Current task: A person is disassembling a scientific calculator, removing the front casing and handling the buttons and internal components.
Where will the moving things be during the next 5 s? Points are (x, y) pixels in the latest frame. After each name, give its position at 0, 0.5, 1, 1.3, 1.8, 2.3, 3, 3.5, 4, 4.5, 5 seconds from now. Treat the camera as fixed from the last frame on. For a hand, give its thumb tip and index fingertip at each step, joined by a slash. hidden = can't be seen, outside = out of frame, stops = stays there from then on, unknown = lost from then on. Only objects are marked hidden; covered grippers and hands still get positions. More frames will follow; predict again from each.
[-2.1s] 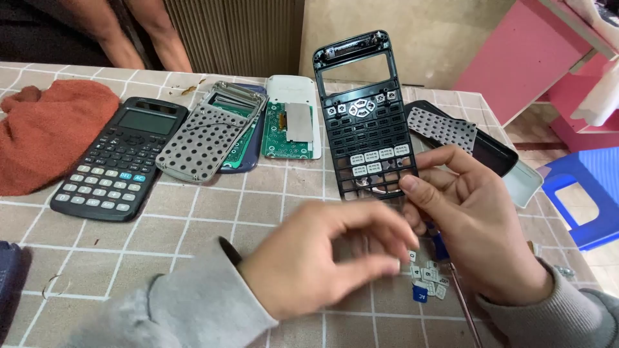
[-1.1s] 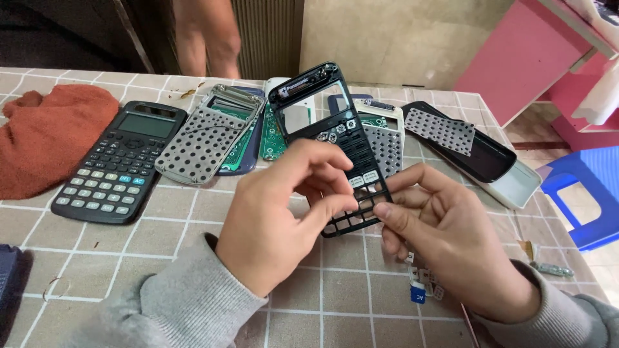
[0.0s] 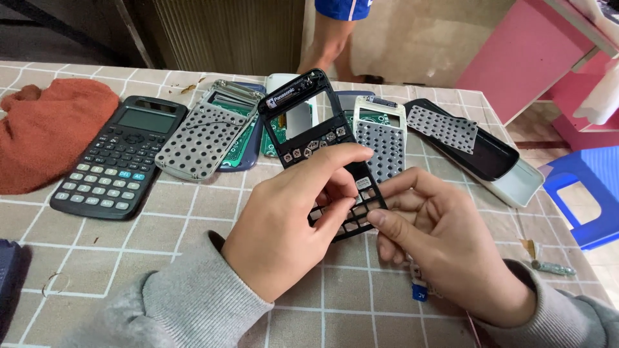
black calculator front casing: (321, 151) (338, 139) (361, 122) (360, 123) (358, 123) (353, 126) (337, 146) (339, 147) (322, 154) (316, 151) (311, 153)
small white calculator key: hidden hidden (386, 165) (385, 165) (383, 167) (379, 172) (366, 186) (364, 186) hidden hidden hidden
white 0 key: hidden hidden hidden hidden hidden hidden hidden hidden (365, 201) (364, 203) (380, 182)
left hand: (347, 197)/(368, 157) (360, 204)/(389, 181) (390, 325)/(422, 290) (372, 274)/(391, 281) (395, 257)/(414, 257) (363, 204)/(370, 192) (338, 177)/(343, 162) (338, 178)/(339, 167) (359, 201)/(364, 187) (358, 199)/(369, 186) (358, 196)/(380, 183)
right hand: (370, 215)/(378, 203) (386, 200)/(387, 189) (403, 180)/(409, 170) (402, 181)/(410, 171) (402, 183)/(408, 174) (397, 184)/(404, 178) (384, 199)/(390, 190) (381, 207)/(385, 190) (362, 225)/(372, 212) (359, 229)/(373, 215) (365, 224)/(380, 209)

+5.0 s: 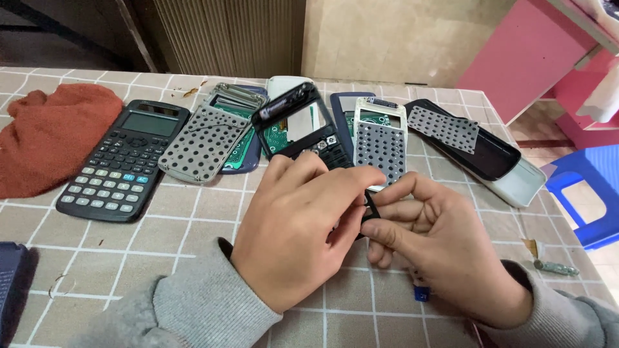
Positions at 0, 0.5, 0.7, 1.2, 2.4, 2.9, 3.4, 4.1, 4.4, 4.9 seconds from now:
black calculator front casing: (311, 155) (350, 127) (373, 105) (362, 119) (363, 116) (355, 125) (352, 126) (351, 127) (347, 130) (345, 131)
small white calculator key: hidden (379, 171) (394, 158) (387, 164) (387, 164) (380, 170) (378, 172) (377, 173) (374, 177) (373, 178)
white 0 key: (380, 183) (393, 168) (409, 156) (400, 161) (400, 161) (393, 166) (393, 168) (392, 169) (389, 172) (388, 174)
small white calculator key: hidden hidden hidden hidden hidden hidden (341, 169) (350, 186) (354, 197) (353, 196)
left hand: (357, 197)/(379, 184) (386, 238)/(406, 242) (397, 306)/(431, 276) (396, 304)/(409, 302) (379, 276)/(416, 264) (356, 181)/(349, 148) (334, 169)/(319, 130) (345, 185)/(341, 139) (347, 199)/(362, 151) (344, 195)/(366, 146)
right hand: (365, 225)/(381, 210) (401, 190)/(399, 158) (415, 179)/(414, 153) (407, 181)/(402, 146) (407, 183)/(406, 146) (400, 189)/(400, 154) (399, 191)/(399, 156) (398, 192)/(399, 156) (394, 195)/(393, 158) (391, 195)/(393, 159)

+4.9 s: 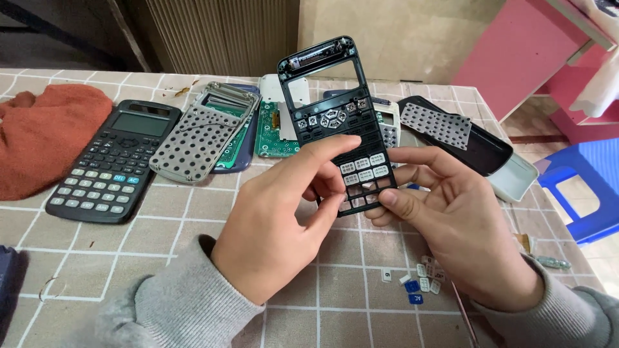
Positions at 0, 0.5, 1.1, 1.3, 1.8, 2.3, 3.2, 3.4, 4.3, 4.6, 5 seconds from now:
small white calculator key: (366, 175) (367, 175) (367, 176) (363, 179) (359, 188) (359, 193) (360, 183) stops
white 0 key: (380, 171) (382, 170) (381, 173) (378, 175) (374, 185) (374, 193) (374, 196) (373, 195) (371, 193) (367, 197) (366, 198)
small white calculator key: (345, 194) (343, 193) (340, 197) (337, 201) (332, 206) (329, 209) (333, 203) stops
left hand: (336, 193)/(357, 143) (337, 197)/(327, 145) (295, 149)/(285, 131) (291, 145)/(295, 136) (293, 149)/(291, 143) (298, 149)/(296, 144) (296, 144)/(290, 140) (296, 144)/(288, 137) (295, 143)/(287, 136) (298, 144)/(291, 139) (298, 144)/(293, 138)
right hand: (384, 192)/(385, 156) (385, 193)/(387, 156) (385, 196)/(386, 157) (383, 200)/(383, 162) (377, 209)/(380, 185) (373, 215)/(377, 195) (381, 203)/(378, 185) (381, 207)/(374, 180) (375, 210)/(391, 175) (375, 210)/(380, 185) (373, 209)/(366, 192)

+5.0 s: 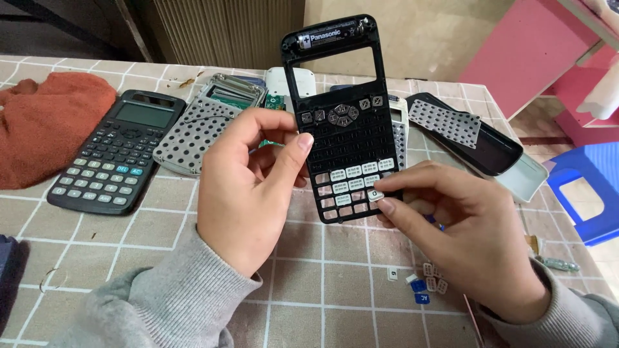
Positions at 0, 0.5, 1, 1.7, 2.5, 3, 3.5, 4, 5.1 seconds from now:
black calculator front casing: (342, 122) (341, 122) (364, 149) (371, 154) (375, 154) (334, 127) (336, 133) (311, 168) (312, 191)
small white calculator key: (370, 180) (373, 177) hidden hidden hidden (363, 177) (362, 186) (345, 216) (337, 240)
white 0 key: (375, 194) (379, 192) (364, 198) (361, 207) (359, 208) (317, 179) (315, 182) (296, 221) (292, 239)
small white calculator key: (342, 200) (347, 198) hidden hidden hidden (337, 197) (334, 203) (319, 238) (312, 259)
left hand: (307, 138)/(301, 131) (308, 140)/(301, 137) (335, 163)/(326, 163) (346, 171)/(334, 170) (344, 172)/(334, 167) (300, 140)/(296, 135) (299, 130)/(297, 123) (238, 87)/(249, 106) (291, 116)/(282, 117)
right hand: (381, 206)/(375, 188) (388, 198)/(384, 191) (369, 207)/(369, 198) (367, 209)/(377, 185) (370, 209)/(414, 136) (390, 190)/(385, 167) (389, 197)/(386, 175) (370, 222)/(368, 203) (358, 254)/(361, 226)

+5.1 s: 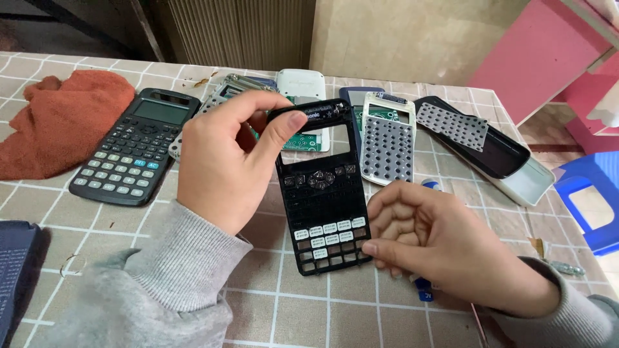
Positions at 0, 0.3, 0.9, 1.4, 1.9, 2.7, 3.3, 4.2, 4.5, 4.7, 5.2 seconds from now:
white 0 key: (301, 234) (293, 239) (296, 238) (297, 236) (305, 237) (310, 236) stops
small white calculator key: hidden hidden (401, 276) (364, 245) (355, 245) (339, 247) stops
white 5 key: (396, 273) (396, 273) hidden hidden hidden hidden hidden (384, 260) (369, 262) (369, 254) (352, 246)
left hand: (304, 114)/(295, 116) (312, 123)/(300, 122) (311, 123)/(298, 121) (309, 121)/(296, 120) (311, 121)/(295, 127) stops
right hand: (365, 252)/(368, 224) (372, 247)/(371, 220) (395, 293)/(381, 270) (364, 250)/(365, 240) (346, 253)/(348, 260) (341, 244)/(340, 242) (353, 235)/(354, 235) (381, 268)/(390, 263) (372, 268)/(380, 265) (374, 266)/(371, 247) (354, 252)/(358, 244)

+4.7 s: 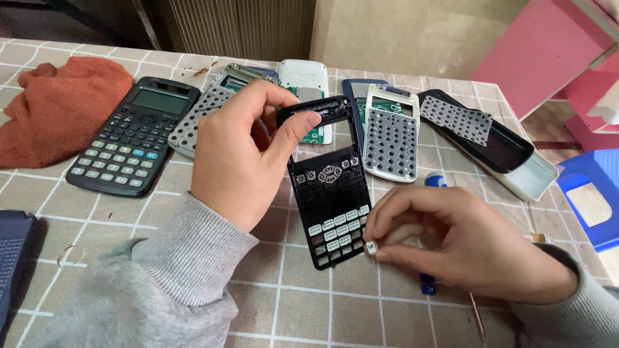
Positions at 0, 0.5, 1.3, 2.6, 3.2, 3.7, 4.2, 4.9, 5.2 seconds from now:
white 5 key: (371, 247) (355, 238) (357, 231) (358, 235) stops
blue DEL key: hidden hidden hidden (427, 277) (389, 254) (383, 254) (384, 253) (378, 231) (375, 222)
right hand: (376, 260)/(374, 240) (356, 245)/(361, 237) (355, 233)/(354, 226) (432, 292)/(400, 256) (388, 263)/(379, 242) (377, 270)/(368, 240) (375, 278)/(370, 240) (398, 206)/(391, 207) (379, 226)/(374, 219)

